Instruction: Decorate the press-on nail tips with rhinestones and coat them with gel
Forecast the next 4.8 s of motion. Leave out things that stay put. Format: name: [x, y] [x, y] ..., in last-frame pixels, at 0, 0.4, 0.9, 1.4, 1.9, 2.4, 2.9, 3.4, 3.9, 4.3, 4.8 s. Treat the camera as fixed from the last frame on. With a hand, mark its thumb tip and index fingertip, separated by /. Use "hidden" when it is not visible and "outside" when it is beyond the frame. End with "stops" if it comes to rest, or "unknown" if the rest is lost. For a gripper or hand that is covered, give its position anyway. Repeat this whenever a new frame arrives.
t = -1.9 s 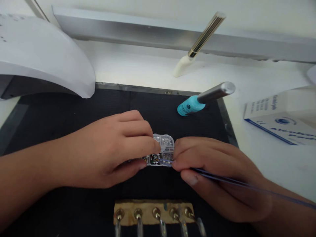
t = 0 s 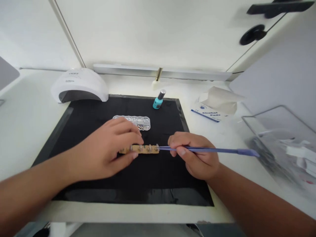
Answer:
blue-purple tweezers: [208, 150] [201, 149] [197, 153] [196, 154] [196, 154] [198, 156] [197, 146] [197, 145] [199, 145] stops
left hand: [135, 146]/[142, 142] [138, 153]/[147, 150] [141, 156]/[150, 155] [142, 157]/[151, 154] [143, 159]/[153, 153] [143, 156]/[152, 153] [144, 156]/[152, 153] [143, 155]/[152, 154] [141, 155]/[149, 153] [143, 157]/[151, 155] [141, 156]/[148, 153]
right hand: [176, 148]/[170, 150] [175, 150]/[168, 152] [172, 153]/[169, 154] [173, 153]/[168, 155] [172, 153]/[168, 156] [172, 155]/[168, 157] [180, 147]/[173, 149] stops

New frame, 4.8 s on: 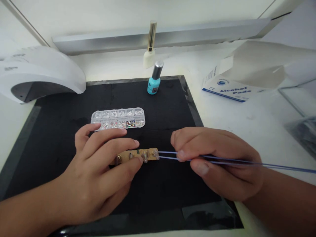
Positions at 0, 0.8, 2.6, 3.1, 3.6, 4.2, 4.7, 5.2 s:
blue-purple tweezers: [236, 161] [264, 163] [247, 152] [246, 152] [260, 144] [240, 117] [230, 113] [224, 111]
clear plastic rhinestone case: [118, 118] [122, 118] [111, 123] [111, 123] [111, 123] [130, 119] [134, 124] [144, 118]
left hand: [130, 168]/[140, 163] [113, 123]/[124, 113] unknown
right hand: [191, 159]/[180, 166] [193, 156]/[183, 160] [193, 144]/[183, 147] [197, 145]/[183, 146] [202, 135]/[188, 139] [199, 120]/[186, 122] [196, 118]/[182, 118] [196, 119]/[182, 119]

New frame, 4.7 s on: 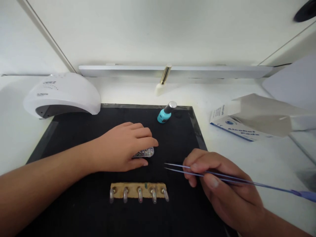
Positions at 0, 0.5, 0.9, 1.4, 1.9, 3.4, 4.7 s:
blue-purple tweezers: [239, 181] [234, 178] [236, 180] [218, 173] [202, 167] [188, 161] [189, 152]
clear plastic rhinestone case: [141, 153] [151, 148] [144, 148] [140, 148] [144, 152] stops
left hand: [147, 158]/[155, 147] [150, 154]/[150, 153] [147, 145]/[153, 144] [146, 141]/[151, 142] [145, 143]/[151, 148] [146, 143]/[151, 152] [146, 144]/[152, 151]

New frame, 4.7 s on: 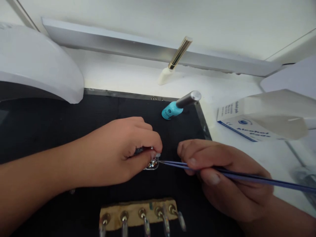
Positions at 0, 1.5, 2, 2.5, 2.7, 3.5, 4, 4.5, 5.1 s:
blue-purple tweezers: [237, 176] [224, 186] hidden hidden hidden hidden hidden hidden hidden
clear plastic rhinestone case: [150, 160] [150, 160] [143, 157] [135, 158] [133, 157] [119, 152] stops
left hand: [152, 150]/[159, 159] [150, 150]/[159, 162] [152, 160]/[158, 167] [149, 172]/[147, 172] [148, 171]/[146, 173] outside/[128, 204] [108, 215]/[114, 208] [112, 216]/[107, 217] [112, 218]/[118, 212]
right hand: [197, 171]/[188, 169] [174, 171]/[172, 173] unknown

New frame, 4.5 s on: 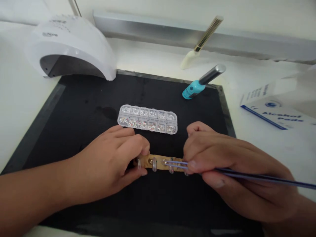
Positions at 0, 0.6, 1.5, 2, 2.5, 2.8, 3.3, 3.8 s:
blue-purple tweezers: [242, 176] [241, 180] [245, 184] [246, 185] [245, 184] [252, 175] [259, 140] [259, 153]
left hand: [141, 163]/[142, 157] [143, 164]/[150, 155] [144, 167]/[158, 165] stops
right hand: [195, 170]/[190, 175] [195, 177]/[192, 180] [196, 180]/[191, 182] [194, 179]/[189, 181] [199, 186]/[192, 184] [214, 178]/[198, 175] [232, 137]/[220, 134] [228, 158]/[210, 151]

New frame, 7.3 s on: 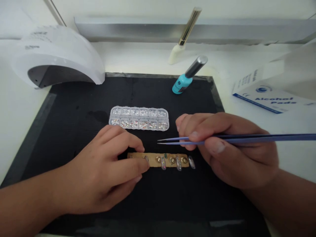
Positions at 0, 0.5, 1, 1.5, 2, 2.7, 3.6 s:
blue-purple tweezers: [239, 139] [267, 130] [252, 131] [224, 119] [206, 77] [176, 85] [161, 117]
left hand: [135, 167]/[149, 164] [124, 159]/[131, 152] [124, 123]/[132, 115] [123, 126]/[127, 118] [122, 125]/[125, 120] [128, 114]/[130, 116] [129, 109]/[131, 119]
right hand: [209, 144]/[188, 142] [208, 132]/[194, 133] [202, 127]/[187, 131] [188, 118]/[177, 125] [165, 87]/[159, 103] [152, 100]/[145, 109] [143, 116]/[141, 121]

